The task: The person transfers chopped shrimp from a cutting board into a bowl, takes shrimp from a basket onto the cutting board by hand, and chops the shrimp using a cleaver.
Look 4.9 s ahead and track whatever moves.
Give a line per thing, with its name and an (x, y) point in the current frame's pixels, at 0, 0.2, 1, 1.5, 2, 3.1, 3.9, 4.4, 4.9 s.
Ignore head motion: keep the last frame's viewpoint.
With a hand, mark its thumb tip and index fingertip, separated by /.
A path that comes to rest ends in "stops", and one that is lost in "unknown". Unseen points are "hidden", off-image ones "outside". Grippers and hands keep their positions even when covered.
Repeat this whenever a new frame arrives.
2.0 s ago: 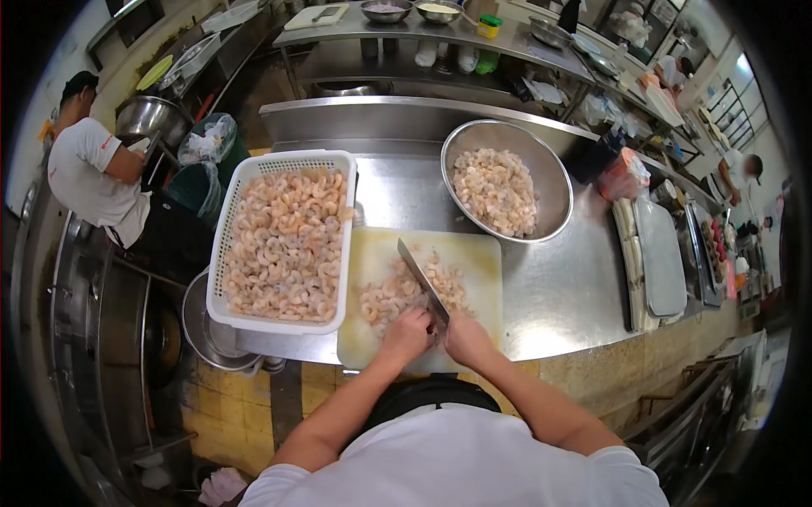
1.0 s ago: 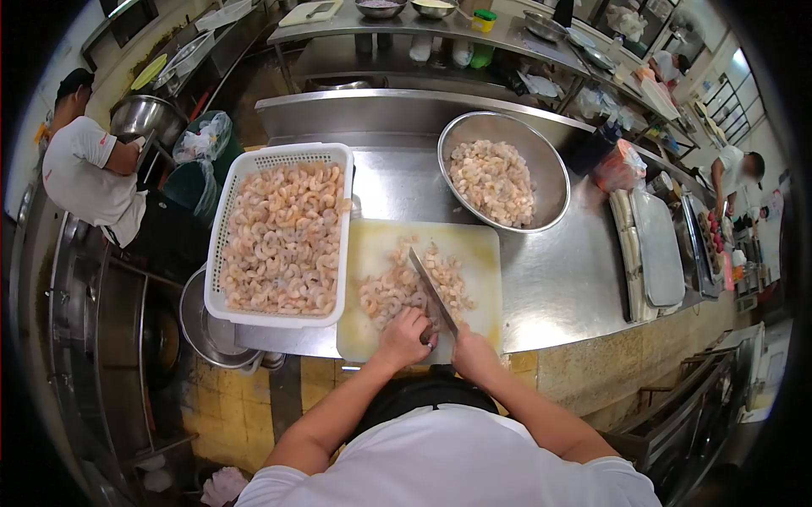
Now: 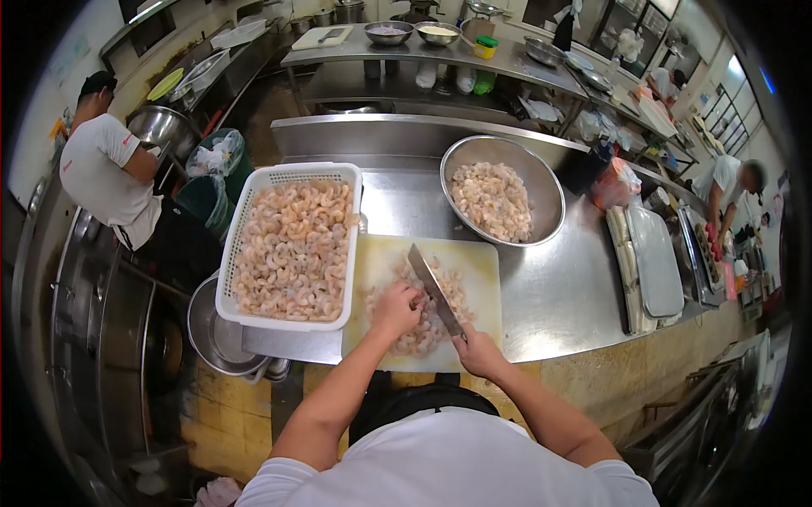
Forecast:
steel cleaver: (438, 294) (440, 293) (432, 292) (436, 292) (445, 289) (439, 283) (466, 277) (462, 276) (436, 292)
left hand: (420, 304)/(419, 299) (418, 305)/(417, 300) (415, 307)/(417, 305) (415, 308)/(415, 302) (387, 264)/(385, 257) (414, 304)/(416, 300) (429, 304)/(423, 301) (432, 309)/(430, 306) (427, 312)/(427, 310)
right hand: (455, 338)/(462, 334) (460, 341)/(468, 341) (458, 338)/(467, 339) (463, 337)/(469, 337) (469, 337)/(475, 339) (464, 327)/(471, 327) (484, 320)/(491, 321) (480, 323)/(487, 325) (459, 335)/(468, 337)

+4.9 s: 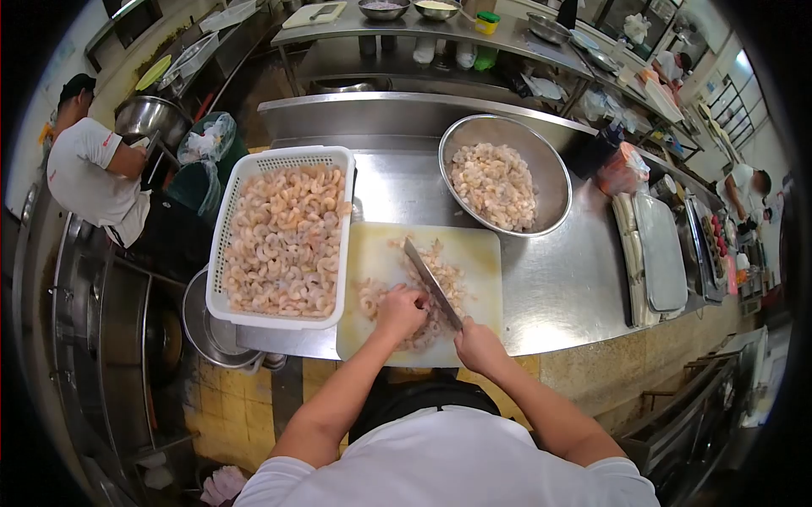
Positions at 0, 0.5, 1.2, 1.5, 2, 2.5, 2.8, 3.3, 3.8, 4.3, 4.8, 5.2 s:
steel cleaver: (434, 285) (438, 297) (439, 294) (430, 285) (428, 292) (418, 296) (414, 284) (435, 293) (422, 269) (434, 296) (454, 287) (459, 280)
left hand: (424, 306)/(424, 304) (420, 306)/(420, 303) (416, 332)/(413, 326) (417, 323)/(415, 314) (414, 324)/(410, 316) (405, 325)/(402, 315) (410, 348)/(401, 328) (407, 326)/(407, 315) (403, 325)/(399, 316) (408, 325)/(400, 316) (396, 242)/(392, 233) (404, 297)/(403, 287)
right hand: (458, 332)/(468, 333) (466, 345)/(473, 345) (463, 341)/(471, 340) (458, 333)/(466, 331) (455, 341)/(463, 339) (447, 343)/(454, 342) (443, 334)/(450, 333) (464, 336)/(472, 336) (453, 322)/(461, 320) (465, 339)/(475, 338) (476, 332)/(482, 333) (478, 331)/(486, 333)

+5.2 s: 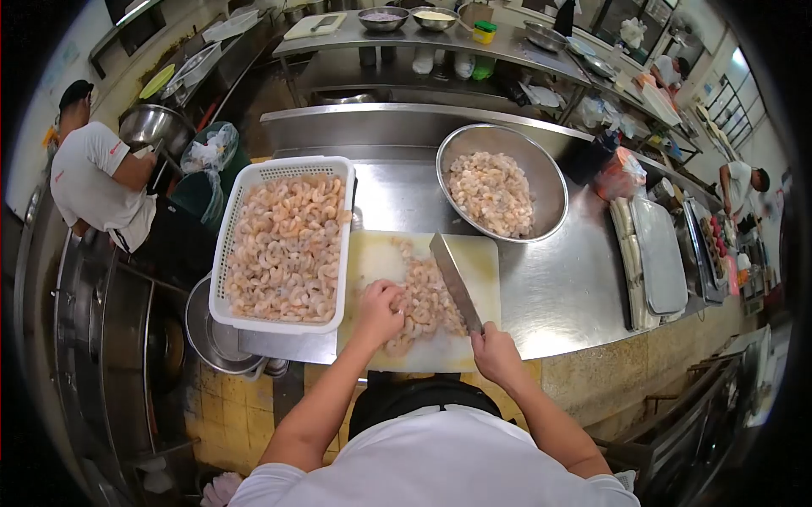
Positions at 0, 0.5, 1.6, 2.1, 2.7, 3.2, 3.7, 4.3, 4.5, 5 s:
steel cleaver: (457, 285) (418, 288) (422, 287) (416, 285) (411, 290) (409, 294) (414, 289) (429, 279) (417, 285) (411, 299)
small pile of shrimp pieces: (422, 302) (406, 295) stops
left hand: (403, 303)/(402, 293) (411, 337)/(409, 330) (409, 326)/(406, 321) (410, 327)/(411, 320) (403, 331)/(397, 324) (411, 348)/(404, 342) (420, 343)/(420, 334) (417, 344)/(416, 336) (414, 343)/(413, 336) (409, 348)/(406, 339)
right hand: (475, 335)/(484, 338) (444, 340)/(452, 341) (448, 338)/(454, 349) (445, 333)/(453, 343) (437, 344)/(446, 352) (435, 343)/(445, 353) (441, 338)/(449, 349) (456, 329)/(464, 341) (445, 338)/(455, 348) (441, 351)/(453, 361)

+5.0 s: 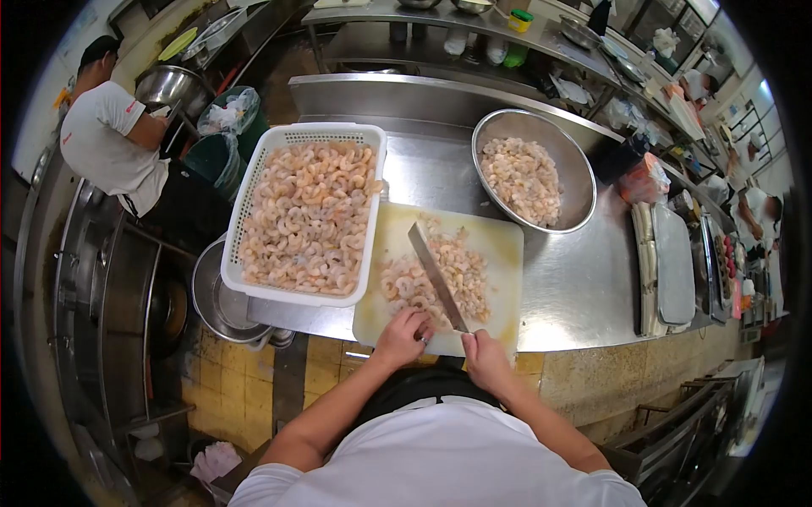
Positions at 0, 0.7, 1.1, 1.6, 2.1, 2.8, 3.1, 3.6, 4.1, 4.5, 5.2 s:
steel cleaver: (438, 279) (437, 270) (430, 272) (431, 279) (443, 269) (455, 263) (461, 250) (459, 256) (436, 273) (428, 272) (458, 250)
left hand: (430, 329)/(428, 319) (431, 332)/(426, 322) (425, 327)/(423, 322) (421, 328)/(415, 323) (425, 330)/(422, 322) (409, 310)/(389, 286) (429, 315)/(419, 293) (422, 301)/(413, 279) (420, 306)/(412, 292) (415, 308)/(406, 301) (448, 335)/(434, 310)
right hand: (465, 335)/(474, 346) (459, 322)/(466, 333) (453, 324)/(462, 334) (452, 330)/(460, 342) (467, 321)/(474, 334) (475, 312)/(483, 322) (487, 308)/(492, 322) (486, 319)/(490, 332) (460, 322)/(467, 332) (450, 322)/(459, 331) (482, 310)/(485, 325)

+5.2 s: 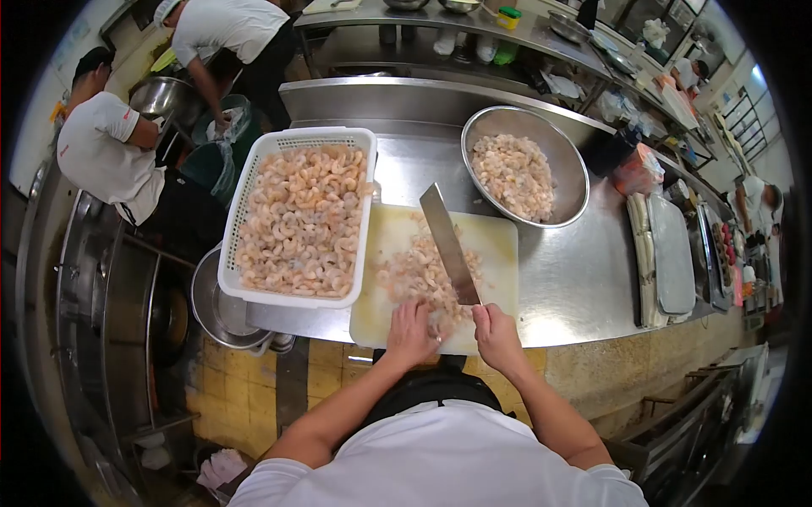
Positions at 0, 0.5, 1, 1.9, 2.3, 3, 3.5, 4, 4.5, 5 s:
steel cleaver: (450, 247) (428, 269) (424, 269) (427, 273) (424, 270) (451, 241) (433, 259) (425, 270) (423, 263) (415, 273)
left hand: (445, 333)/(429, 308) (422, 332)/(412, 317) (409, 320)/(403, 309) (404, 307)/(406, 301) (404, 320)/(400, 306) (417, 317)/(414, 306) (391, 287)/(384, 272) (399, 286)/(393, 277) (406, 286)/(405, 282) (402, 290)/(400, 287)
right hand: (476, 307)/(480, 322) (452, 318)/(461, 330) (449, 326)/(459, 338) (449, 321)/(459, 330) (444, 320)/(454, 329) (471, 303)/(477, 317) (458, 317)/(466, 331) (451, 318)/(460, 328) (449, 320)/(459, 332) (439, 322)/(450, 332)

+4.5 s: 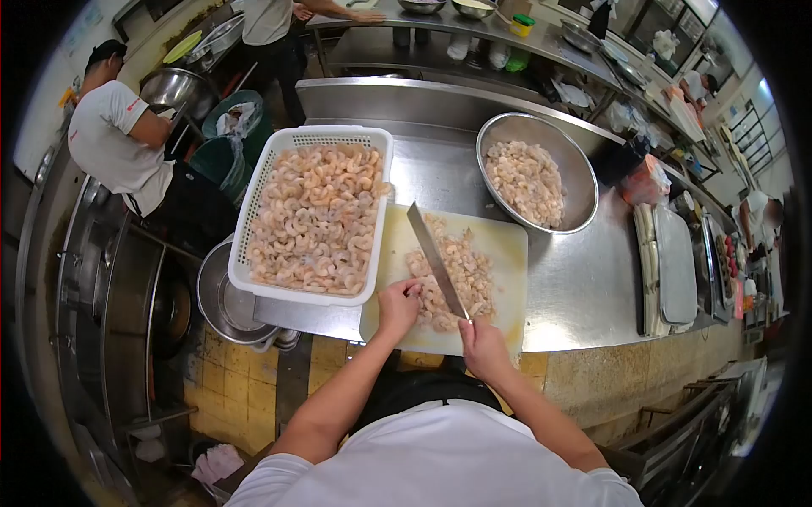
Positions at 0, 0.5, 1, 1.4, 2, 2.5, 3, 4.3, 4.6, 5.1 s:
steel cleaver: (438, 264) (428, 273) (429, 276) (445, 269) (437, 261) (436, 272) (436, 269) (416, 266) (439, 254) (424, 267)
left hand: (419, 286)/(417, 283) (413, 290)/(412, 287) (407, 306)/(401, 296) (421, 311)/(414, 294) (418, 311)/(417, 303) (406, 312)/(401, 291) (404, 311)/(406, 293) (392, 306)/(388, 293) (392, 308)/(388, 294) (387, 313)/(390, 296)
right hand: (462, 321)/(470, 333) (451, 323)/(461, 333) (450, 327)/(458, 339) (468, 326)/(473, 338) (454, 325)/(461, 340) (448, 328)/(456, 341) (448, 323)/(456, 336) (424, 315)/(431, 330) (443, 317)/(448, 331) (433, 331)/(442, 344)

